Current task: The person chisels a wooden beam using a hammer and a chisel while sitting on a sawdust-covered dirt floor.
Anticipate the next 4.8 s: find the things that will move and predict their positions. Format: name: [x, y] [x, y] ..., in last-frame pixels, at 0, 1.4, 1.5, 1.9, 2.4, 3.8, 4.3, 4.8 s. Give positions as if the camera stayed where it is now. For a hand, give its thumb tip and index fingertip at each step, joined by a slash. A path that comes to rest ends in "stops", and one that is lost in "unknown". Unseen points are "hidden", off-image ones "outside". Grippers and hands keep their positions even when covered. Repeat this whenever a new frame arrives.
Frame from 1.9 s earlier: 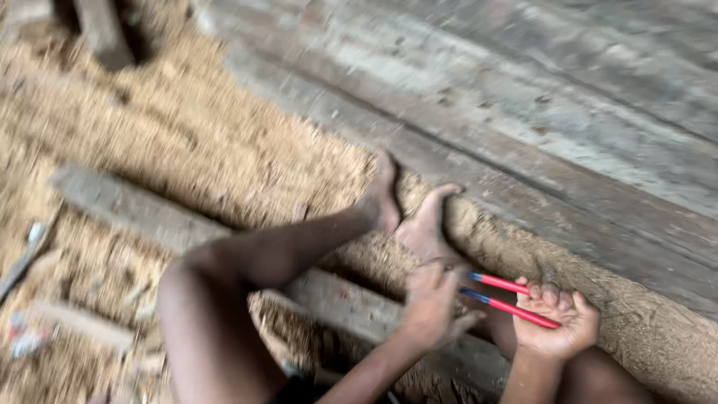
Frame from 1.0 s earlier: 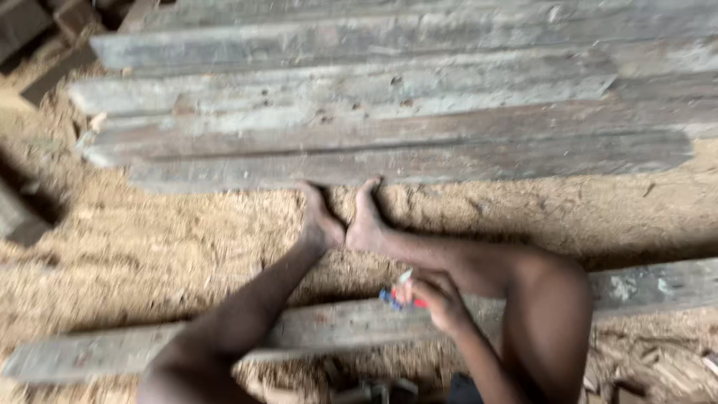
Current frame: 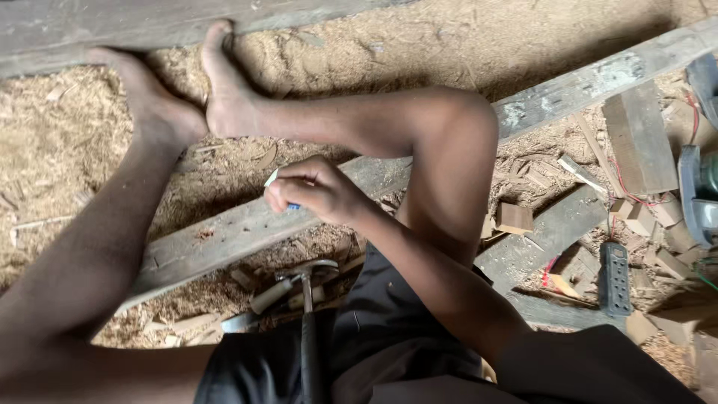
red and blue handled pliers: [292, 205] [272, 210] [271, 213] [278, 213] [274, 210] [596, 296] hidden hidden
claw hammer with black grip: [309, 334] [309, 334] [309, 334] [309, 334] [309, 334] [309, 334] [309, 334] [287, 237]
long weathered wooden beam: [269, 222] [269, 222] [269, 222] [269, 222] [269, 222] [269, 222] [269, 222] [279, 197]
left hand: [108, 48]/[184, 41] [1, 67]/[133, 60] outside/[130, 49] outside/[139, 42] [9, 54]/[147, 47] outside outside outside
right hand: [284, 193]/[290, 209] [277, 188]/[288, 208] [278, 191]/[287, 211] [281, 191]/[290, 212] [280, 194]/[292, 212] [423, 206]/[435, 204] [451, 232]/[448, 227] [315, 271]/[317, 269]

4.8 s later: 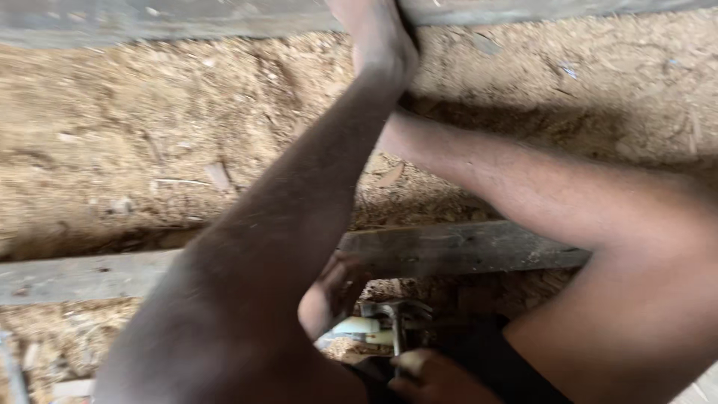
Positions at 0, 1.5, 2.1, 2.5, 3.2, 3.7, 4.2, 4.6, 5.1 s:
claw hammer with black grip: [398, 342] [469, 363] [460, 357] [453, 348] [474, 345] [491, 325] [489, 310] [411, 295] [209, 268]
long weathered wooden beam: [387, 254] [402, 248] [274, 267] stops
small flat wooden stick: hidden hidden hidden hidden hidden outside [460, 365] [376, 376] [370, 363]
left hand: outside outside [336, 12]/[350, 5] [284, 43]/[298, 48] outside [390, 374]/[393, 365] [449, 356]/[441, 339] [402, 389]/[398, 381] [408, 366]/[421, 320]
right hand: [411, 377]/[411, 365] [442, 381]/[453, 373] [434, 389]/[441, 373] [430, 387]/[436, 368] [444, 380]/[438, 360] [467, 346]/[466, 333] [463, 317]/[470, 307] [420, 250]/[407, 214] [179, 307]/[166, 292]

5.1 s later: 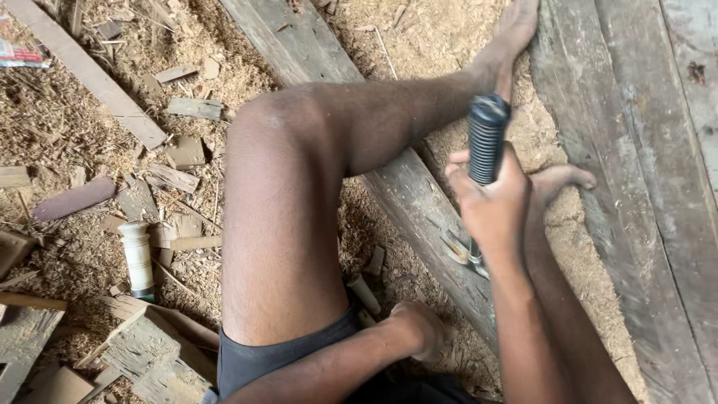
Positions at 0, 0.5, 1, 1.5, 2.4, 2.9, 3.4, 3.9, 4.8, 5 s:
claw hammer with black grip: [484, 174] [392, 110] [481, 175] [508, 205] [591, 300] [452, 152] [489, 152] [426, 157] [550, 221] [481, 169]
small flat wooden stick: [442, 329] [450, 319] [457, 308] [455, 304] [455, 283] [444, 257] [443, 261] [440, 253] stops
left hand: [428, 351]/[452, 333] [434, 360]/[421, 348] [425, 315]/[429, 296] [430, 321]/[433, 297] [415, 307]/[423, 271] [426, 276]/[424, 262] [422, 278]/[414, 262] [426, 269]/[420, 263] [434, 268]/[420, 257] [425, 262]/[417, 257]
right hand: [457, 171]/[469, 156] [393, 132]/[401, 117] [443, 162]/[453, 146] [483, 212]/[504, 201] [564, 291]/[599, 281] [419, 145]/[422, 137] [461, 112]/[472, 104] [384, 124]/[392, 112] [527, 214]/[551, 192] [466, 162]/[471, 145]

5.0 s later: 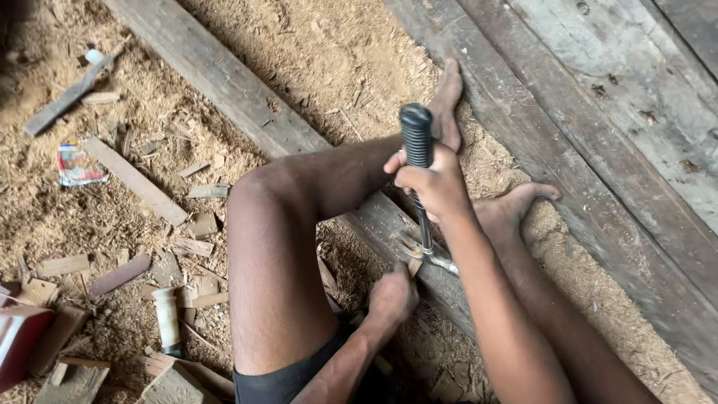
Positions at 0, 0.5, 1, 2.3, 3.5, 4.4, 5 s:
claw hammer with black grip: [420, 185] [561, 337] [481, 283] [474, 217] [417, 156] [543, 341] [530, 285]
small flat wooden stick: [414, 267] [407, 255] [406, 240] [417, 272] [392, 241] [418, 297] [417, 311]
left hand: [409, 279]/[403, 276] [402, 282]/[391, 272] [411, 275]/[412, 267] [400, 297]/[387, 298] [394, 247]/[377, 242] [408, 309]/[411, 298] [426, 313]/[399, 300]
right hand: [407, 182]/[407, 168] [600, 339]/[625, 332] [468, 270]/[469, 256] [479, 208]/[494, 201] [398, 136]/[411, 128] [549, 342]/[571, 336] [517, 274]/[534, 260]

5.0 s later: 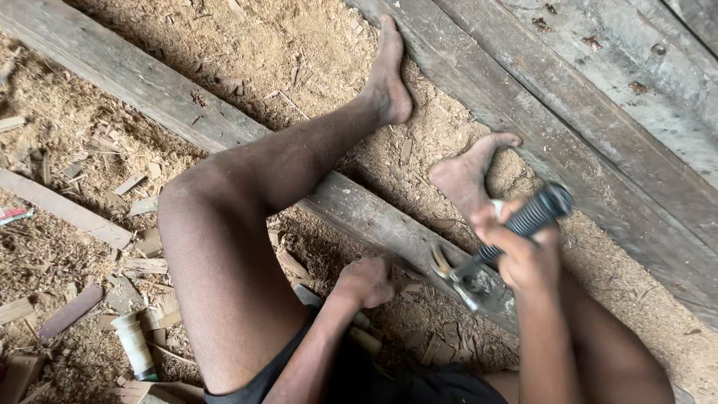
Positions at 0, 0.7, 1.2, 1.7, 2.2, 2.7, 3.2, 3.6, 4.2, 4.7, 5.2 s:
claw hammer with black grip: [503, 241] [435, 159] [428, 140] [454, 165] [430, 180] [423, 194] [520, 308] [538, 387] [472, 394] [506, 340] [429, 263]
small flat wooden stick: [402, 286] hidden hidden hidden hidden hidden [405, 271] [405, 271] [405, 271] [395, 262] [386, 295]
left hand: [410, 287]/[383, 279] [429, 86]/[384, 52] [384, 54]/[427, 104] [395, 40]/[426, 113] [396, 36]/[416, 104] [391, 40]/[396, 103] [381, 174]/[394, 155] [400, 251]/[386, 242] [411, 280]/[408, 323] [372, 275]/[376, 251] [376, 304]/[361, 318]
right hand: [489, 232]/[503, 215] [408, 151]/[418, 157] [407, 158]/[414, 159] [438, 162]/[418, 174] [412, 152]/[414, 159] [396, 167]/[395, 167] [521, 153]/[457, 142] [522, 167]/[477, 160] [470, 386]/[488, 391] [531, 323]/[548, 320] [405, 253]/[408, 245]

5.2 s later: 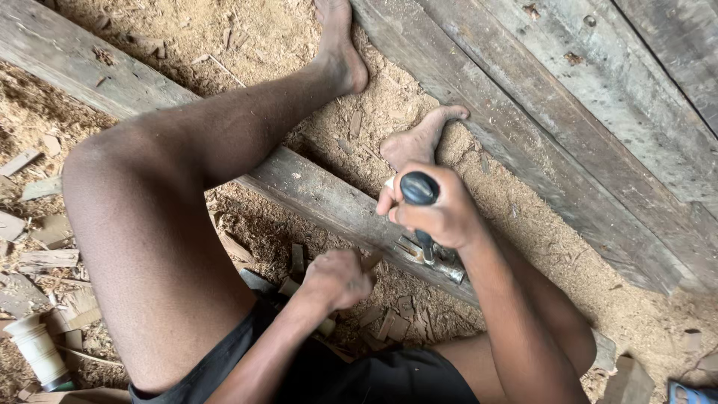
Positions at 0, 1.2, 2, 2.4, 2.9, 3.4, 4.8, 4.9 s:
claw hammer with black grip: [423, 219] [405, 188] [519, 260] [557, 312] [550, 311] [513, 267] [449, 219] [420, 186]
small flat wooden stick: [369, 261] [410, 269] [412, 265] [416, 262] [409, 301] [417, 308] [396, 301] [396, 329]
left hand: [360, 271]/[345, 287] [400, 276]/[393, 274] [412, 268]/[391, 275] [407, 271]/[392, 275] [392, 313]/[375, 305] [396, 320]/[385, 313] [382, 304]/[365, 310] [387, 328]/[364, 324]
right hand: [397, 211]/[401, 202] [362, 153]/[366, 145] [519, 264]/[534, 256] [638, 353]/[640, 358] [581, 300]/[595, 301] [526, 229]/[538, 231] [439, 186]/[455, 181] [405, 144]/[420, 139]

